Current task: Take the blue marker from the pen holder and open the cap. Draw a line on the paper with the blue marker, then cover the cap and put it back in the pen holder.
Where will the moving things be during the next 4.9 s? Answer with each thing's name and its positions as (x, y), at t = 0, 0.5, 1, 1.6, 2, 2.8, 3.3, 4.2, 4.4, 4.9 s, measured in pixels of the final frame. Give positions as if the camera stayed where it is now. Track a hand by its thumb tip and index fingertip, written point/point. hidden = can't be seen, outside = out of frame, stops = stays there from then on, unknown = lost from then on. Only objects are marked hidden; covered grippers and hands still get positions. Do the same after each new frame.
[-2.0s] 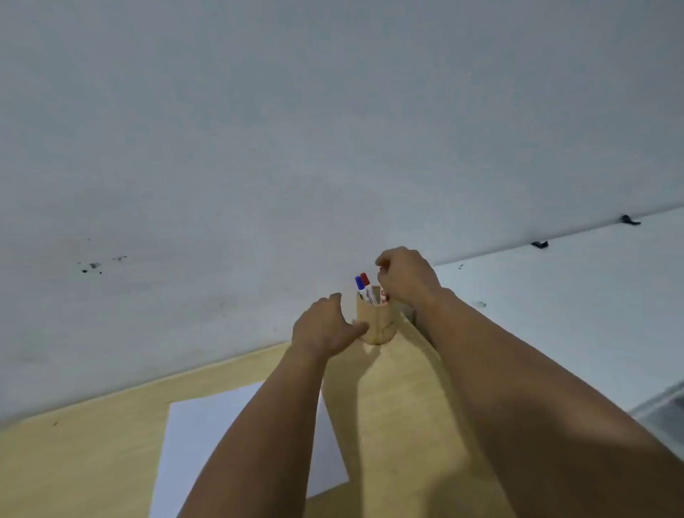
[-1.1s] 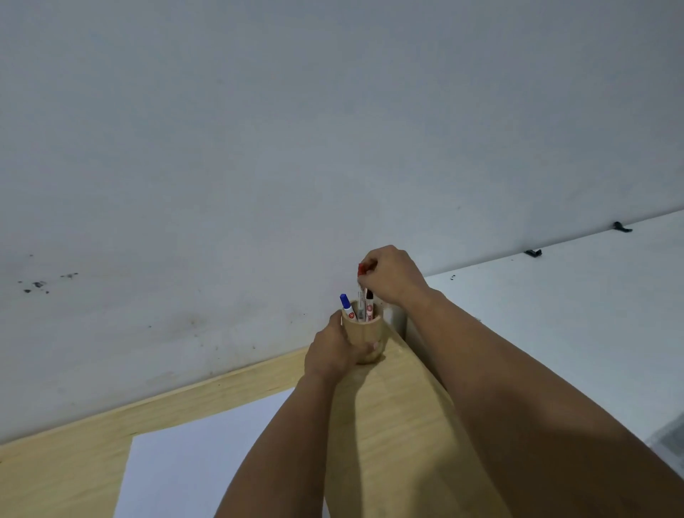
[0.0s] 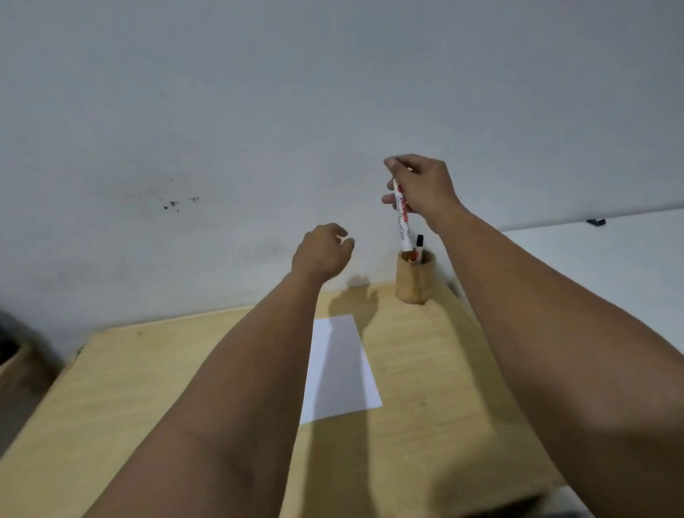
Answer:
blue marker with white barrel: (403, 216) (255, 322) (243, 304) (267, 307) (250, 380) (248, 364) (250, 323) (243, 332) (244, 330) (250, 302)
blue marker cap: (337, 255) (212, 302) (202, 322) (192, 342) (186, 354) stops
left hand: (351, 240)/(345, 235) (202, 277)/(196, 325) (169, 290)/(146, 329) (203, 341)/(175, 346) (208, 393)/(198, 366) (230, 442)/(207, 371) (229, 441)/(207, 369) (228, 446)/(206, 369) (228, 445)/(206, 369) (192, 351)/(196, 338)
right hand: (391, 165)/(385, 169) (228, 308)/(227, 305) (242, 305)/(244, 300) (252, 305)/(247, 309) (230, 387)/(237, 356) (221, 359)/(234, 338) (221, 317)/(225, 338) (228, 339)/(231, 351) (231, 339)/(233, 352) (216, 298)/(233, 316)

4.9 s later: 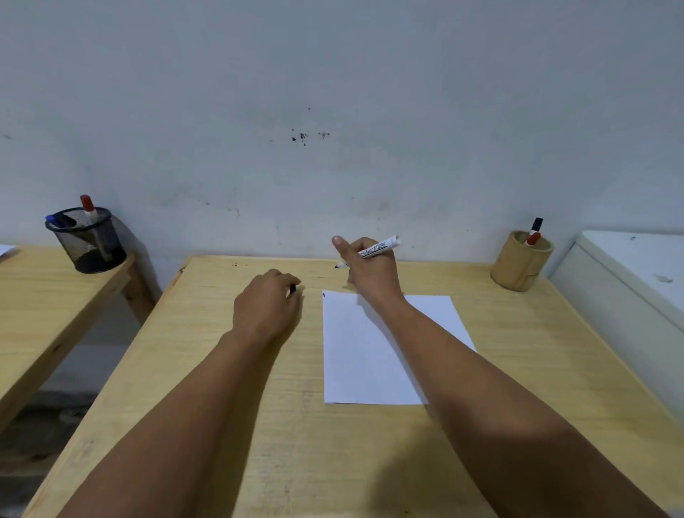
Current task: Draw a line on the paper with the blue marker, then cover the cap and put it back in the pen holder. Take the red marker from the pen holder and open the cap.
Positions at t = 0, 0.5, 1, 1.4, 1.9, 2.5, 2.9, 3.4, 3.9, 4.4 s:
blue marker with white barrel: (371, 251) (360, 258) (384, 252) (475, 227) (542, 205) (533, 230) (538, 245) stops
blue marker cap: (292, 288) (314, 238) (373, 237) (470, 209) (563, 173) (540, 220) (549, 239) stops
red marker with white barrel: (531, 244) (531, 244) (531, 244) (531, 244) (531, 244) (547, 224) (559, 208) (577, 185) (386, 268) (357, 255)
red marker cap: (533, 238) (533, 238) (533, 238) (533, 238) (533, 238) (540, 236) (545, 235) (581, 146) (353, 236) hidden
left hand: (296, 289)/(297, 278) (311, 229)/(316, 232) (371, 225)/(378, 230) (452, 228)/(446, 207) (533, 268)/(498, 230) (547, 267)/(515, 246) (542, 268)/(516, 246) (504, 219)/(490, 215) (367, 200)/(355, 245) (291, 230)/(283, 262)
right hand: (335, 241)/(348, 262) (359, 258)/(358, 247) (384, 255)/(378, 245) (477, 234)/(470, 223) (549, 193)/(556, 184) (525, 220)/(535, 221) (532, 238)/(540, 249) (580, 151)/(572, 162) (365, 247)/(358, 253) (352, 257)/(357, 251)

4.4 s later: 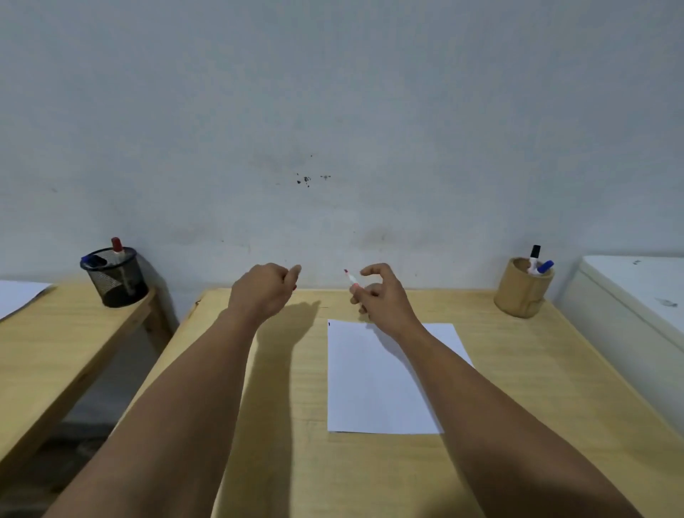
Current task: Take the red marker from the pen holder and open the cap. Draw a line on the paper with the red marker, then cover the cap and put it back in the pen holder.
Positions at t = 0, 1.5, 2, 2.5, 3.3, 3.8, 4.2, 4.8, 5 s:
red marker with white barrel: (358, 286) (360, 309) (357, 311) (358, 311) (377, 275) (356, 279) (376, 275) (502, 248) (557, 226)
red marker cap: hidden (306, 322) (306, 322) (306, 322) (313, 284) (336, 258) (361, 256) (497, 231) (573, 195)
left hand: (296, 264)/(289, 294) (342, 414)/(316, 339) (341, 416)/(315, 340) (342, 415)/(317, 341) (308, 277)/(312, 275) (332, 247)/(336, 247) (359, 250)/(363, 251) (465, 262)/(459, 235) (517, 287)/(486, 251)
right hand: (354, 288)/(358, 282) (341, 308)/(343, 323) (334, 314)/(338, 328) (335, 315)/(340, 329) (374, 298)/(356, 267) (352, 278)/(357, 271) (375, 275)/(375, 271) (500, 248)/(496, 241) (561, 212)/(567, 207)

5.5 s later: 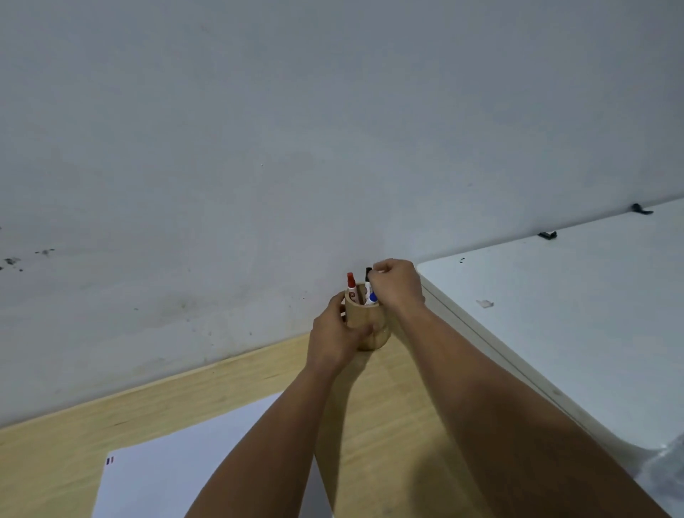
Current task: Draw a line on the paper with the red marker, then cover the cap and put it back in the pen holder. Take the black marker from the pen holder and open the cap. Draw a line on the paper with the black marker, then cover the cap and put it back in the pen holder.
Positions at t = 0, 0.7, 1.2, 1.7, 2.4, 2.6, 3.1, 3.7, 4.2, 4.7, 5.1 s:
black marker with white barrel: (368, 289) (350, 255) (148, 426) (129, 403) (175, 388) (160, 411) (156, 428) (146, 435) (149, 420) (161, 411) (140, 397)
black marker cap: (369, 274) (327, 212) (81, 411) (56, 450) (22, 503) (22, 503) (22, 503) (22, 503) (22, 503) (58, 441) (102, 383)
left hand: (375, 322)/(356, 292) (318, 301)/(308, 292) (72, 368)/(90, 424) outside (40, 504)/(25, 494) outside outside/(57, 516) outside/(60, 515) outside/(20, 477) (47, 440)/(59, 432) (88, 375)/(106, 369)
right hand: (373, 273)/(367, 271) (332, 224)/(327, 219) (95, 426)/(101, 420) (109, 406)/(111, 394) (143, 392)/(135, 405) (113, 412)/(121, 441) (121, 441)/(135, 461) (105, 456)/(116, 472) (95, 425)/(118, 444) (152, 394)/(126, 389) (142, 402)/(125, 392)

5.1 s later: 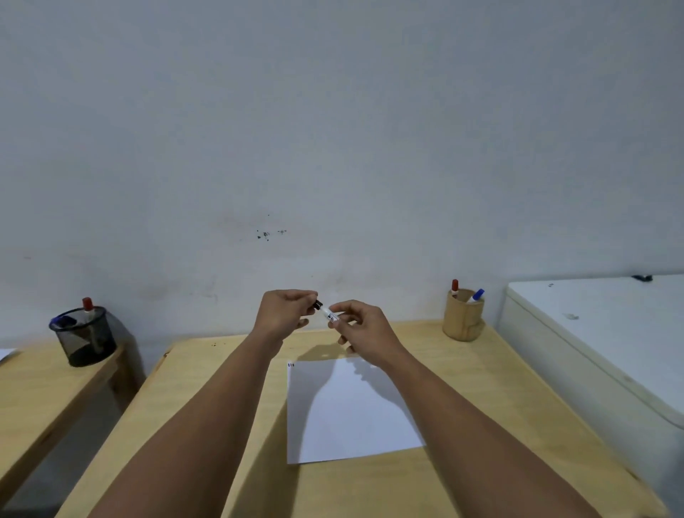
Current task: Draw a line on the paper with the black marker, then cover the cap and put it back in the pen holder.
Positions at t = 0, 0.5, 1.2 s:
black marker with white barrel: (333, 318) (391, 314) (467, 283)
black marker cap: (317, 304) (380, 296) (473, 262)
left hand: (312, 298)/(317, 299) (385, 298)/(380, 289) (467, 319)/(452, 304)
right hand: (334, 322)/(328, 312) (389, 317)/(387, 308) (468, 275)/(472, 268)

